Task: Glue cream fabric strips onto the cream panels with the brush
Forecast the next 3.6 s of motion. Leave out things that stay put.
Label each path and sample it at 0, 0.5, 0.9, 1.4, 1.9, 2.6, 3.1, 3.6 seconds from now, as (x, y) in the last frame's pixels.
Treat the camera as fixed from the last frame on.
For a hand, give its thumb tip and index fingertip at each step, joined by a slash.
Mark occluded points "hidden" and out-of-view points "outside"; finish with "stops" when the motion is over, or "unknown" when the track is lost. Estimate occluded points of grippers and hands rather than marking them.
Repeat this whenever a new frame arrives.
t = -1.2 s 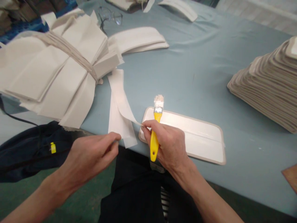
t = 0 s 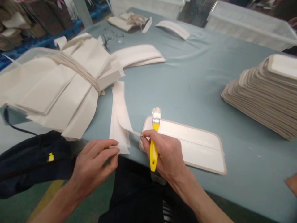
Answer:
yellow-handled brush: (155, 139) (134, 151) (145, 150) (137, 154) (174, 167) (217, 177) (248, 184) (296, 204)
thin cream fabric strip: (122, 113) (97, 122) (111, 126) (110, 131) (120, 150) (158, 148) (173, 160) (201, 174)
left hand: (113, 151)/(118, 152) (73, 139)/(70, 142) (107, 158)/(107, 156) (97, 166)/(102, 162) (131, 151)/(130, 151) (181, 151)/(164, 146) (164, 150)/(148, 146) (151, 156)/(142, 161)
right hand: (144, 139)/(141, 140) (126, 152)/(128, 156) (126, 155)/(125, 149) (124, 158)/(116, 161) (159, 167)/(151, 167) (188, 166)/(199, 179) (222, 176)/(230, 188) (258, 195)/(267, 198)

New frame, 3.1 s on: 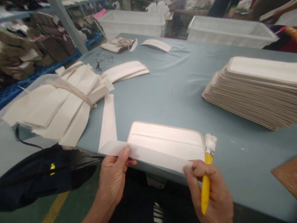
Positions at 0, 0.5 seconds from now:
yellow-handled brush: (207, 171) (254, 187)
thin cream fabric strip: (146, 156) (174, 168)
left hand: (134, 147)/(129, 147) (130, 155)/(126, 162)
right hand: (188, 167)/(194, 177) (221, 182)/(237, 187)

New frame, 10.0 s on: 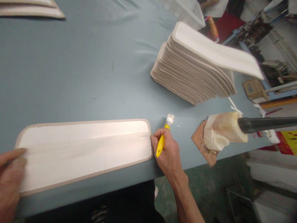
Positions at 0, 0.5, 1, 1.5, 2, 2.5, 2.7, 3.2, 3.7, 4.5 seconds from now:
yellow-handled brush: (164, 134) (167, 147) (165, 151) (134, 160) (132, 155) (138, 153) (140, 151) (82, 181) (73, 183) (144, 154)
thin cream fabric strip: (93, 147) (92, 147) (94, 151) (87, 164) (90, 159) stops
right hand: (153, 136)/(155, 138) (150, 148)/(152, 152) (147, 150)/(150, 155) (115, 169)/(115, 169) (113, 172)/(117, 158) (118, 169)/(124, 156) (121, 166)/(128, 153) (44, 222)/(60, 191) outside/(48, 186) (121, 167)/(132, 151)

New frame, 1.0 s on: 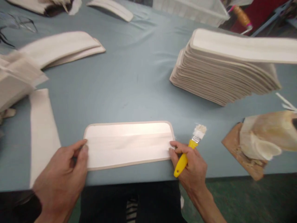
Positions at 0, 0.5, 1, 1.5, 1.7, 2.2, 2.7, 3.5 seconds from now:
yellow-handled brush: (190, 150) (161, 154) (157, 152) (163, 150) (164, 149) (121, 166) (117, 165) (169, 151)
thin cream fabric strip: (129, 144) (127, 151) (129, 148) stops
left hand: (82, 149)/(82, 140) (82, 159)/(79, 143) (121, 167)/(107, 139) (121, 166)/(106, 139) (120, 166)/(106, 138) (112, 162)/(107, 139) (108, 164)/(108, 145) (117, 162)/(107, 140)
right hand: (171, 148)/(175, 153) (145, 160)/(146, 159) (141, 165)/(145, 152) (145, 164)/(150, 152) (148, 161)/(154, 150) (100, 191)/(109, 169) (91, 191)/(104, 163) (149, 161)/(158, 147)

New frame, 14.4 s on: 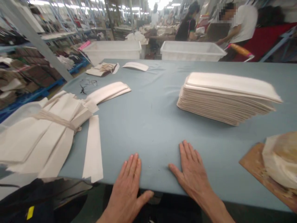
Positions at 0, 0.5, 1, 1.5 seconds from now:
right hand: (167, 162)/(179, 142) outside/(117, 189) (126, 190)/(136, 154) outside/(142, 210)

